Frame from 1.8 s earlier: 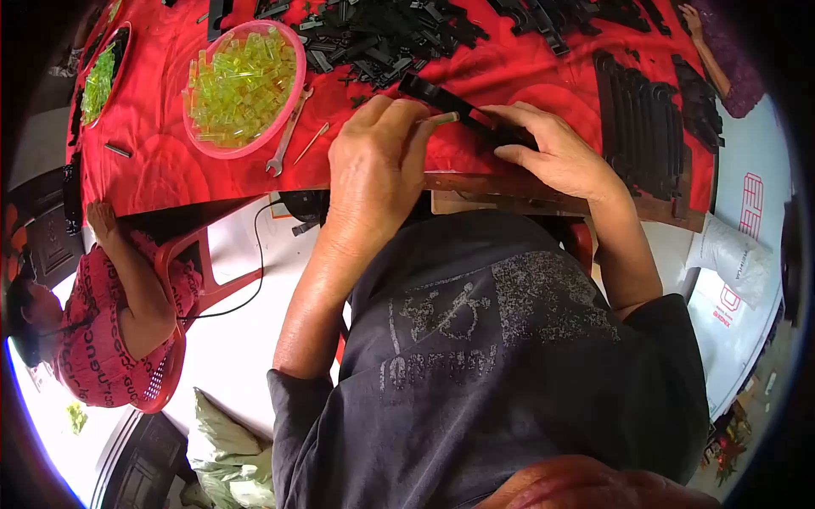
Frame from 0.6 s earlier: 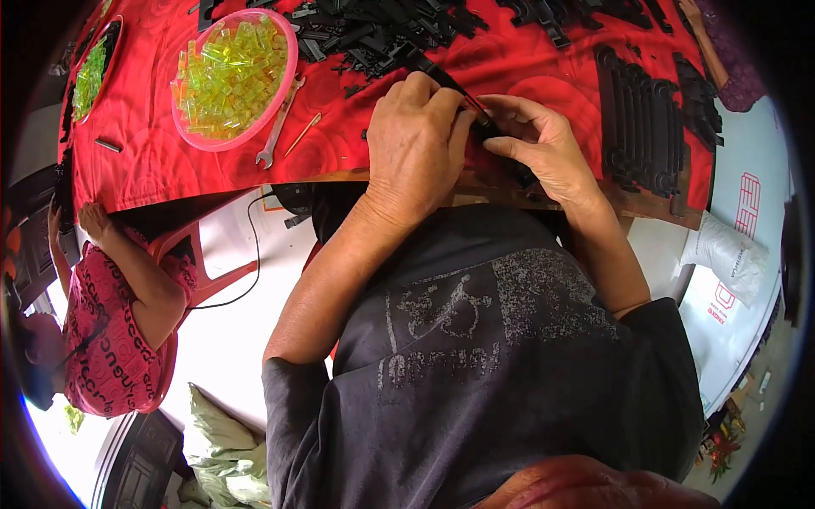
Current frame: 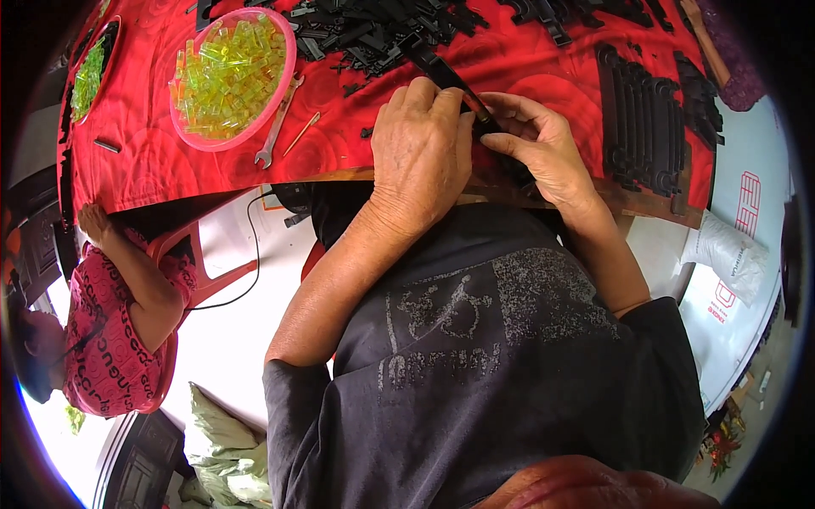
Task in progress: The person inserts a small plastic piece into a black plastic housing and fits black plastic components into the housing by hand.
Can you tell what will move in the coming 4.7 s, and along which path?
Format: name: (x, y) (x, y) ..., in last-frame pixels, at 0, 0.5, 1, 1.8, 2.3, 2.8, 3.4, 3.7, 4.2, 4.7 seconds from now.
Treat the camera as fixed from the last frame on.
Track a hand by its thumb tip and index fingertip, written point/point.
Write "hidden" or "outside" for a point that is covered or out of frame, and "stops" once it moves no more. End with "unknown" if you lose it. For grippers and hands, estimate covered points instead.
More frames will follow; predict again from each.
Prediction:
long black plastic housing: (479, 115) (480, 116) (481, 114) (470, 98) (473, 101) (481, 100) (493, 100) (495, 100) (505, 115) (505, 117)
right hand: (483, 140)/(480, 98) (482, 143)/(476, 99) (481, 135)/(473, 99) (483, 129)/(474, 97) (485, 131)/(476, 98) (495, 119)/(482, 91) (508, 105)/(491, 79) (517, 107)/(489, 83) (538, 84)/(503, 76) (533, 86)/(498, 86)

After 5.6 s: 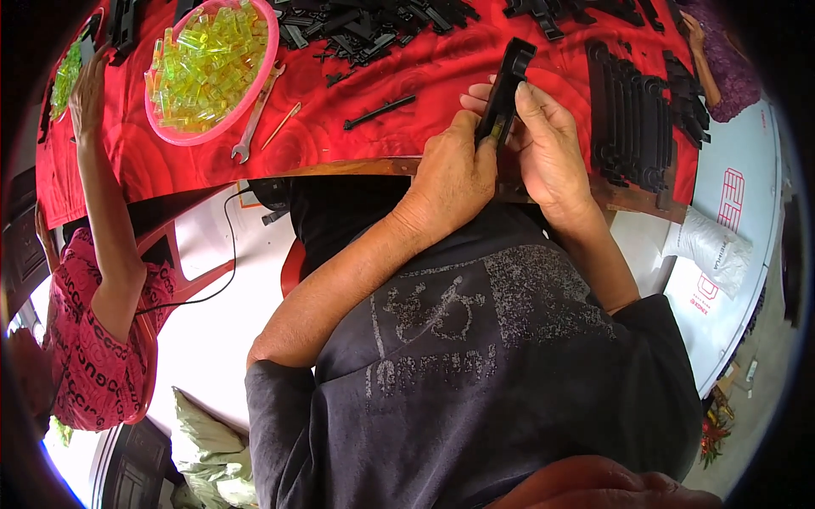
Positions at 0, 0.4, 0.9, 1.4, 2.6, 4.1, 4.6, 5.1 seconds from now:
long black plastic housing: (495, 121) (501, 113) (512, 119) (504, 110) (500, 114) (502, 138) (508, 140) (510, 139)
small yellow-green plastic vial: (497, 129) (505, 125) (515, 121) (508, 110) (505, 112) hidden hidden hidden
left hand: (490, 139)/(477, 137) (499, 123)/(483, 131) (499, 155)/(480, 146) (510, 171)/(475, 145) (343, 33)/(338, 26) (486, 110)/(483, 101) (489, 109)/(488, 99) (497, 110)/(497, 100)
right hand: (526, 84)/(495, 85) (526, 85)/(497, 86) (547, 78)/(515, 77) (529, 87)/(497, 86) (519, 99)/(485, 104) (524, 145)/(496, 139) (534, 142)/(500, 144) (541, 138)/(506, 145)

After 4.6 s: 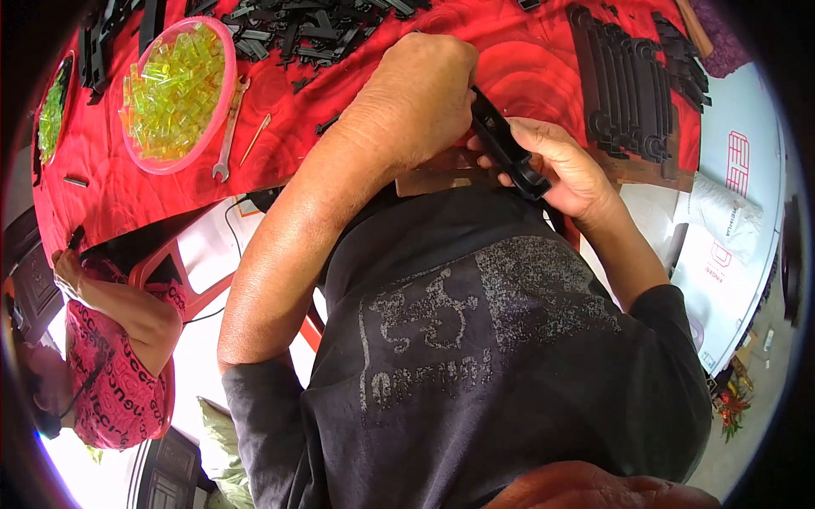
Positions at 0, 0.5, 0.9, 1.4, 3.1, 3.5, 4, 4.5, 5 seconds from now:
long black plastic housing: (489, 121) (491, 119) (490, 120) (502, 128) (507, 117) (510, 112) (517, 111) stops
left hand: (464, 90)/(462, 80) (473, 90)/(471, 80) (473, 96)/(473, 86) (471, 94)/(470, 87) (475, 89)/(477, 88) (484, 88)/(484, 77) (491, 88)/(489, 75) (489, 89)/(489, 82) (490, 94)/(492, 83)
right hand: (517, 120)/(483, 125) (525, 115)/(489, 126) (522, 115)/(489, 128) (525, 118)/(492, 127) (513, 126)/(499, 125) (520, 123)/(508, 115) (529, 125)/(516, 117) stops

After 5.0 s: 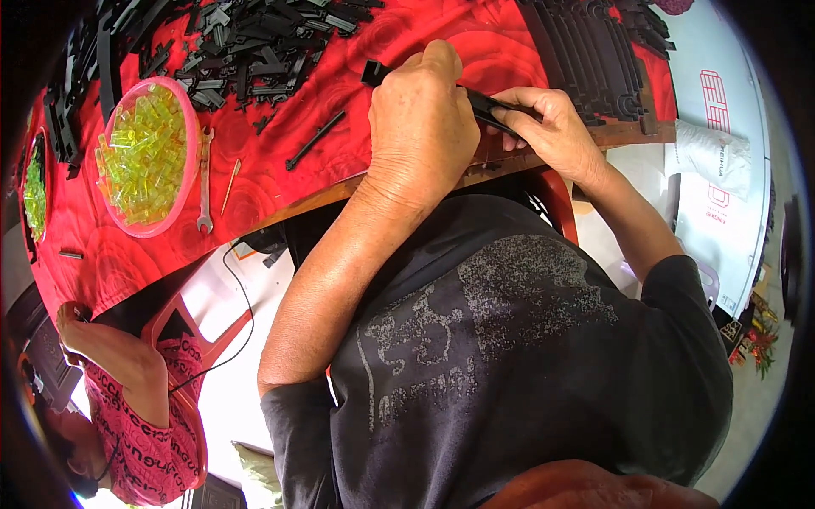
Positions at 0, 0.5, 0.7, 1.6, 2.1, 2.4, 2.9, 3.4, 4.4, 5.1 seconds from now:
left hand: (448, 92)/(447, 80) (456, 97)/(455, 87) (458, 93)/(452, 87) (459, 102)/(450, 97) (453, 98)/(441, 93) (462, 100)/(450, 95) (459, 101)/(450, 99) (459, 101)/(457, 99) (455, 94)/(454, 95) (462, 108)/(443, 103)
right hand: (496, 114)/(484, 113) (492, 117)/(482, 117) (491, 116)/(481, 116) (490, 122)/(479, 120) (495, 126)/(481, 125) (495, 124)/(482, 122) (495, 125)/(477, 115) (496, 125)/(481, 115) (494, 124)/(478, 119) (488, 129)/(475, 120)

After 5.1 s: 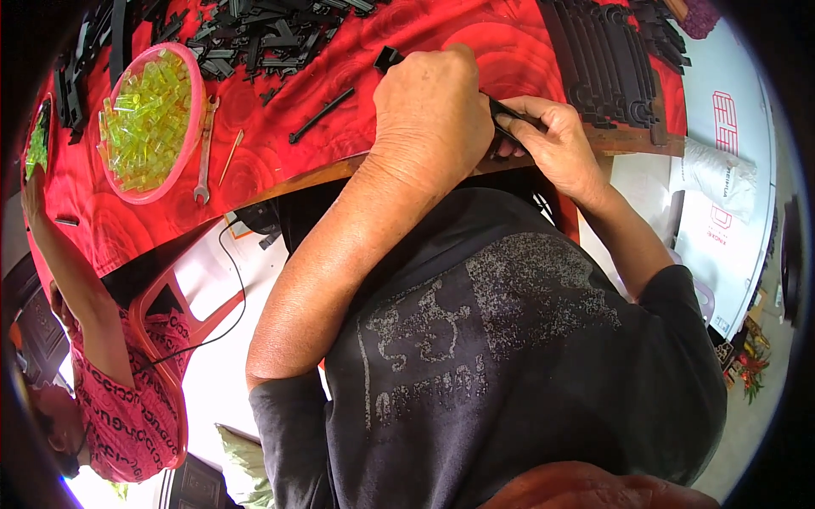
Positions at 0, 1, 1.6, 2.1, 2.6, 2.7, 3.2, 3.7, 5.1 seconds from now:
long black plastic housing: (495, 109) (489, 107) (465, 87) (462, 100) (460, 95) (460, 94) (460, 87) (461, 85) (522, 150)
left hand: (473, 96)/(455, 90) (472, 100)/(451, 87) (471, 115)/(469, 98) (481, 155)/(483, 139) (486, 160)/(480, 118) (485, 158)/(481, 116) (475, 153)/(482, 106) (471, 143)/(482, 104) (486, 174)/(483, 155)
right hand: (498, 120)/(485, 111) (496, 120)/(483, 112) (497, 117)/(484, 109) (498, 121)/(487, 109) (498, 120)/(487, 108) (500, 119)/(488, 107) (498, 118)/(485, 107) (499, 114)/(485, 107) (524, 156)/(516, 147)

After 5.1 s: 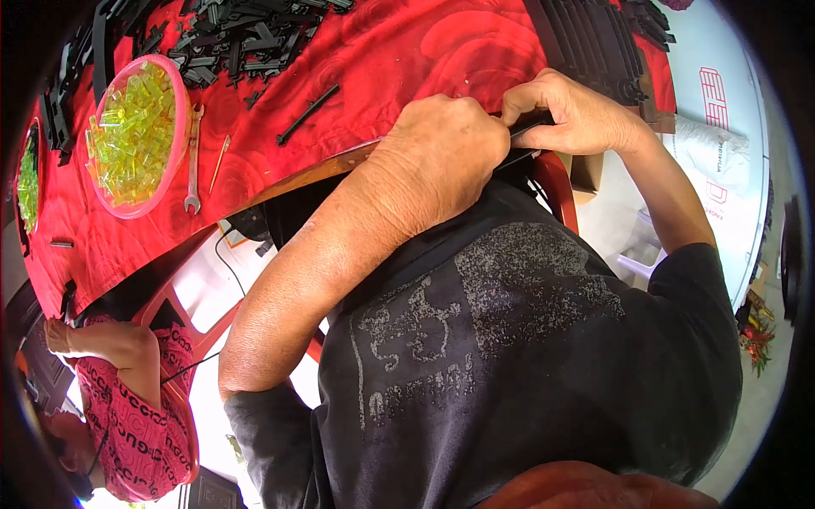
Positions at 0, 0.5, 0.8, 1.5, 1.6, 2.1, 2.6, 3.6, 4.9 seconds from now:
long black plastic housing: (513, 135) (493, 143) (492, 142) (491, 146) (491, 145) (484, 150) (482, 156) (466, 157) (472, 164)
left hand: (479, 161)/(474, 143) (482, 155)/(476, 142) (493, 151)/(477, 147) (502, 152)/(488, 153) (501, 153)/(488, 152) (487, 157)/(478, 137) (479, 165)/(469, 141) (477, 163)/(456, 154) (477, 170)/(453, 167)
right hand: (516, 141)/(507, 133) (512, 137)/(510, 133) (514, 136)/(508, 132) (525, 140)/(511, 138) (525, 139)/(511, 137) (523, 143)/(503, 139) (524, 152)/(504, 143) (513, 150)/(482, 135) (511, 168)/(482, 153)

